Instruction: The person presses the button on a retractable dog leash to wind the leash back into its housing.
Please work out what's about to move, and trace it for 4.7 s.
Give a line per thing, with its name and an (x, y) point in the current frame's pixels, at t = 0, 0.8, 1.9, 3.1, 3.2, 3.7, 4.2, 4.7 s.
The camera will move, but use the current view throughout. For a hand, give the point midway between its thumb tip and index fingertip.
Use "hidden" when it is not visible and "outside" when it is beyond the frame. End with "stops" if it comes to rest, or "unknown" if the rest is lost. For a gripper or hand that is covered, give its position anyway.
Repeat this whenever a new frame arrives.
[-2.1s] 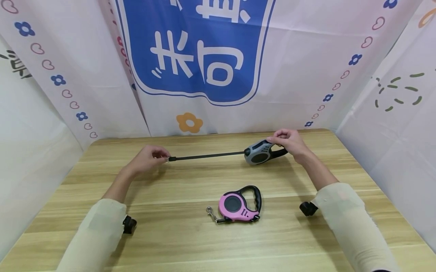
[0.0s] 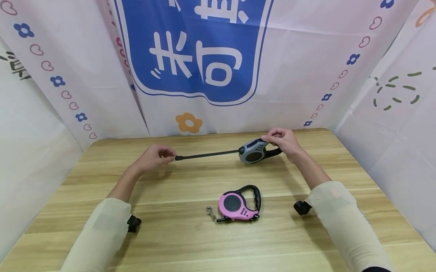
left hand: (169, 158) (173, 159) (177, 160) (184, 158) (185, 158) (188, 157) stops
right hand: (260, 138) (258, 137) (256, 137) (251, 138) stops

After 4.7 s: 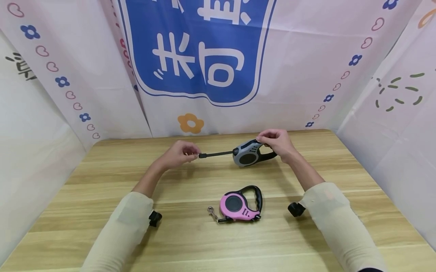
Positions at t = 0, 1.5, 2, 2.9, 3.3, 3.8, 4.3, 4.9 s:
gray retractable dog leash: (250, 153) (247, 155) (245, 155) (243, 155) (241, 156) stops
left hand: (193, 156) (199, 156) (200, 156) (203, 155) (205, 155) (206, 155) stops
right hand: (252, 138) (249, 139) (246, 140) (244, 140) (243, 141) stops

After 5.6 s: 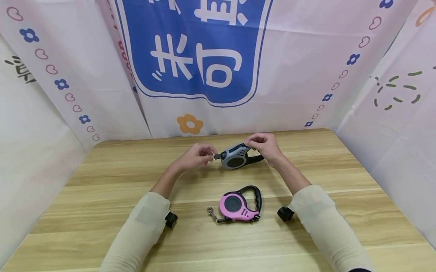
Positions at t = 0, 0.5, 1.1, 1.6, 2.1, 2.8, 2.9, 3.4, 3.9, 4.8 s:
left hand: (208, 157) (209, 158) (211, 156) (210, 157) (198, 162) (184, 163) (183, 164) (178, 166) (171, 163) (160, 158)
right hand: (240, 142) (240, 142) (241, 142) (243, 142) (243, 143) (240, 140) (239, 140) (240, 142) (244, 147) (245, 166)

